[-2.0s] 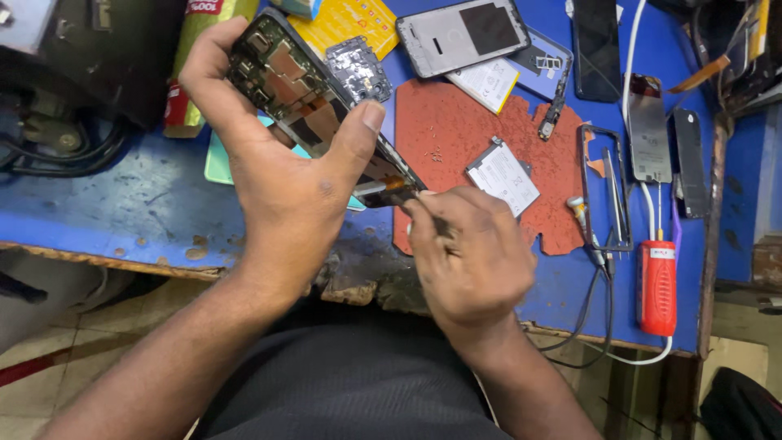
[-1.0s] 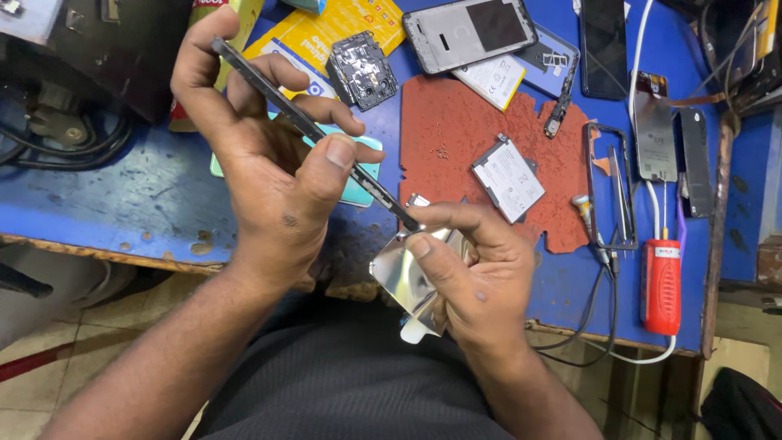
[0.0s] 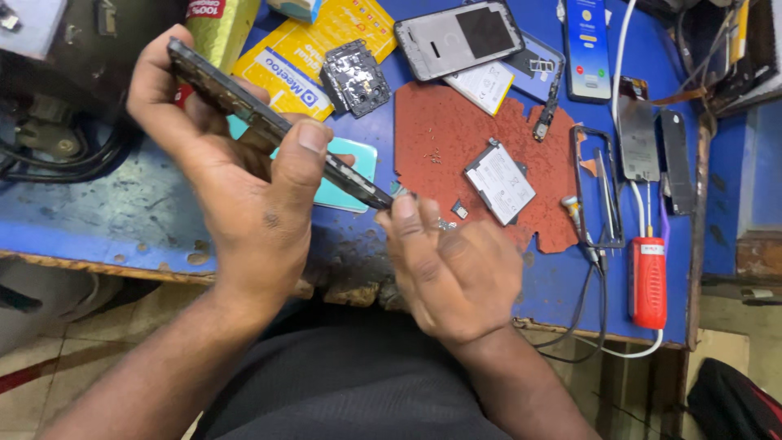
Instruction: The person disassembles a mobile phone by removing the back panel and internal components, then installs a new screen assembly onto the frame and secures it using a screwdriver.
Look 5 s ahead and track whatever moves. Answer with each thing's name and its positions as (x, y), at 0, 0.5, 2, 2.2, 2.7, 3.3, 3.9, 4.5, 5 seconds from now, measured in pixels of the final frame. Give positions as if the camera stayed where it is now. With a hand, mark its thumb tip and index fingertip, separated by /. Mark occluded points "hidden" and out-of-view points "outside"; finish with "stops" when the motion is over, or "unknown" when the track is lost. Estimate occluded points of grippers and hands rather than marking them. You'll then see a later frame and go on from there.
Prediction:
phone chassis frame: (271, 127) (188, 146) (454, 58) (436, 63) (490, 86) (467, 120) (433, 134) (508, 123) (451, 155)
thin metal pry sheet: (409, 226) (351, 237) hidden hidden hidden hidden hidden hidden hidden
red electric rotary tool: (649, 282) (649, 282) (649, 282) (649, 282) (649, 282) (649, 282) (649, 282) (725, 308) (612, 276)
left hand: (312, 135)/(181, 61) (247, 164)/(59, 43) outside outside (491, 14)/outside outside/(495, 7) (470, 47)/(471, 54) (525, 73)/(524, 33) (515, 239)/(550, 203)
right hand: (391, 210)/(399, 200) (347, 190)/(349, 177) (638, 69)/(640, 39) (627, 64)/(631, 33) (668, 70)/(670, 51) outside (698, 268)/(734, 255) (733, 301)/(739, 276) (638, 280)/(614, 230)

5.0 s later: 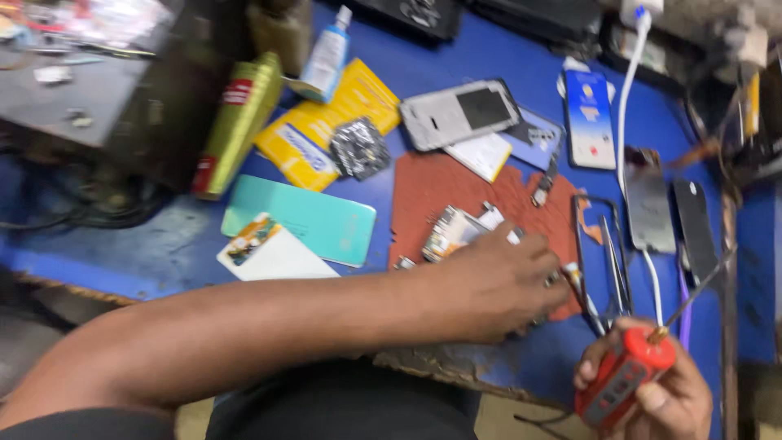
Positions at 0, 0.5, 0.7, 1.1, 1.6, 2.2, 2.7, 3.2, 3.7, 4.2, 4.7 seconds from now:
phone chassis frame: (462, 240) (489, 268) stops
red electric rotary tool: (626, 376) (549, 282) (391, 281) (228, 315) (223, 303) (219, 302) (218, 301) (225, 299) (222, 302) (294, 418) hidden
small razor blade: hidden hidden hidden hidden hidden hidden hidden hidden outside (448, 296) (471, 372)
left hand: (521, 324)/(556, 293) (471, 308)/(483, 275) (344, 264)/(386, 260) (240, 226)/(274, 254) (254, 216)/(285, 243) (257, 220)/(289, 247) (253, 219)/(287, 244) (256, 214)/(289, 241) (243, 208)/(293, 234) (398, 323)/(408, 344) (457, 392)/(439, 417)
right hand: (651, 384)/(628, 327) (525, 274)/(536, 239) (426, 296)/(446, 263) (363, 252)/(365, 238) outside outside outside outside outside (474, 302)/(480, 288) (479, 393)/(479, 381)

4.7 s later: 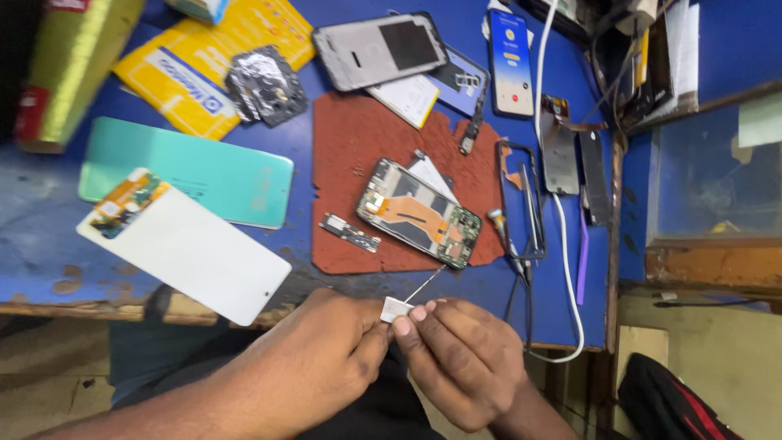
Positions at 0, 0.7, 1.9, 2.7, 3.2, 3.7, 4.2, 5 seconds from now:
phone chassis frame: (418, 214) (418, 214) (418, 214) (418, 214) (418, 214) (418, 214) (441, 198) (358, 302)
red electric rotary tool: hidden hidden (410, 365) (402, 366) (392, 339) (461, 306) (526, 313) (496, 289)
small razor blade: (395, 310) (476, 299) (536, 270) stops
left hand: (387, 328)/(373, 354) (417, 334)/(398, 349) (442, 320)/(432, 355) (428, 330)/(425, 361) (409, 286)/(424, 313) (468, 261)/(479, 217) (455, 250)/(502, 158) (343, 213)/(406, 215)
right hand: (407, 324)/(405, 316) (501, 304)/(510, 306) (461, 316)/(443, 305) (494, 276)/(480, 278) (599, 264)/(584, 286) (444, 328)/(457, 260) (529, 307)/(527, 264) (474, 295)/(492, 253)

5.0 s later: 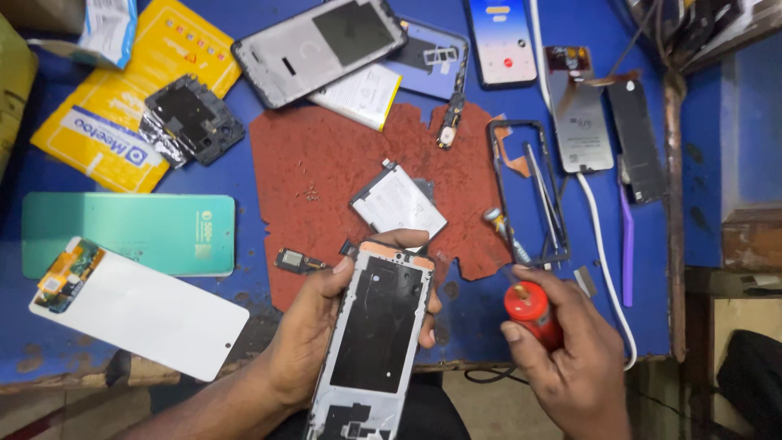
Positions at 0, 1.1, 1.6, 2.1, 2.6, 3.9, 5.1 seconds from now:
phone chassis frame: (373, 342) (373, 350) (377, 352) (373, 355) (376, 357) (361, 355) (349, 355)
red electric rotary tool: (534, 315) (487, 306) (480, 305) (477, 305) (473, 305) (533, 290) (538, 301)
left hand: (346, 252)/(421, 241) (351, 255)/(422, 270) (353, 257)/(423, 274) (351, 257)/(422, 276) (353, 259)/(423, 280) (357, 253)/(436, 269) (352, 250)/(428, 271)
right hand: (508, 322)/(527, 272) (475, 313)/(484, 269) (467, 310)/(478, 267) (464, 311)/(475, 267) (456, 313)/(471, 267) (526, 293)/(532, 257) (529, 303)/(534, 270)

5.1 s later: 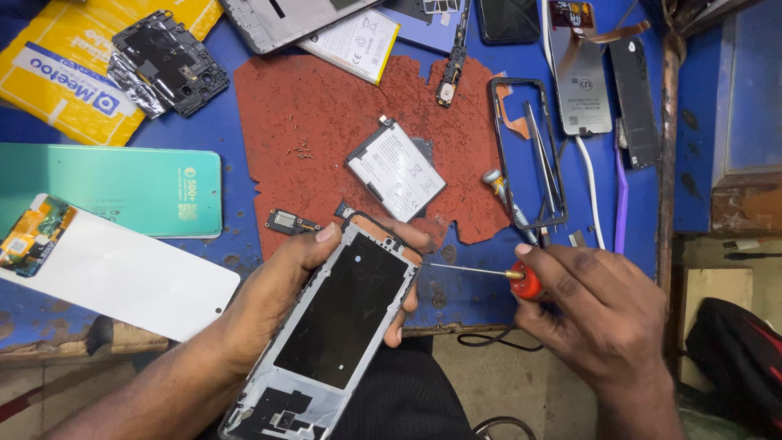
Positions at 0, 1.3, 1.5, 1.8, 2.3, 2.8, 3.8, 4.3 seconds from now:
phone chassis frame: (328, 332) (301, 350) (302, 347) (303, 342) (308, 335) (311, 319) (315, 304) (315, 296)
red electric rotary tool: (528, 281) (497, 297) (491, 300) (482, 305) (463, 311) (449, 316) (422, 322) (415, 327)
left hand: (333, 221)/(415, 246) (382, 249)/(433, 304) (382, 249)/(431, 304) (383, 249)/(431, 297) (379, 240)/(426, 290) (376, 225)/(424, 278) (363, 210)/(418, 257) (356, 209)/(415, 247)
right hand: (518, 283)/(525, 248) (496, 295)/(486, 268) (492, 300)/(479, 270) (483, 304)/(470, 272) (471, 303)/(452, 277) (457, 306)/(437, 284) (431, 314)/(410, 294) (419, 320)/(399, 295)

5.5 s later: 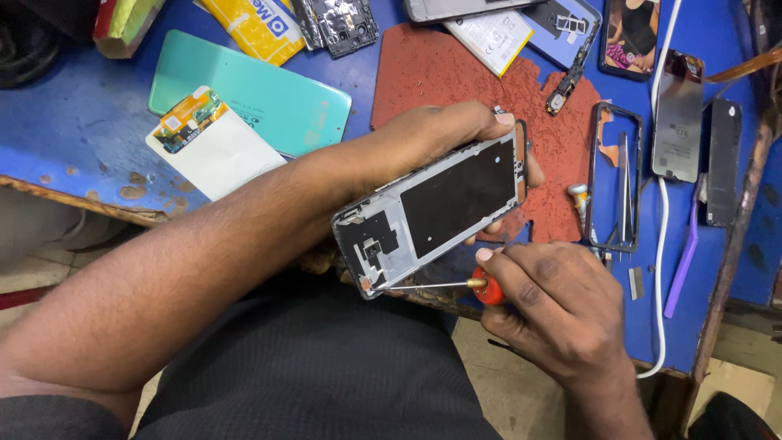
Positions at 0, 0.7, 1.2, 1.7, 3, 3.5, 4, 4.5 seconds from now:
phone chassis frame: (434, 208) (431, 155) (430, 112) (425, 111) (419, 107) (401, 86) (373, 69) (357, 65)
red electric rotary tool: (487, 286) (490, 288) (491, 290) (486, 289) (470, 283) (473, 283) (476, 287) (477, 290)
left hand: (506, 122)/(537, 179) (480, 39)/(546, 95) outside/(519, 11) outside outside outside/(432, 0) outside (234, 31)/outside
right hand: (488, 289)/(490, 252) (491, 286)/(496, 252) (490, 294)/(500, 256) (487, 296)/(495, 254) (468, 292)/(477, 249) stops

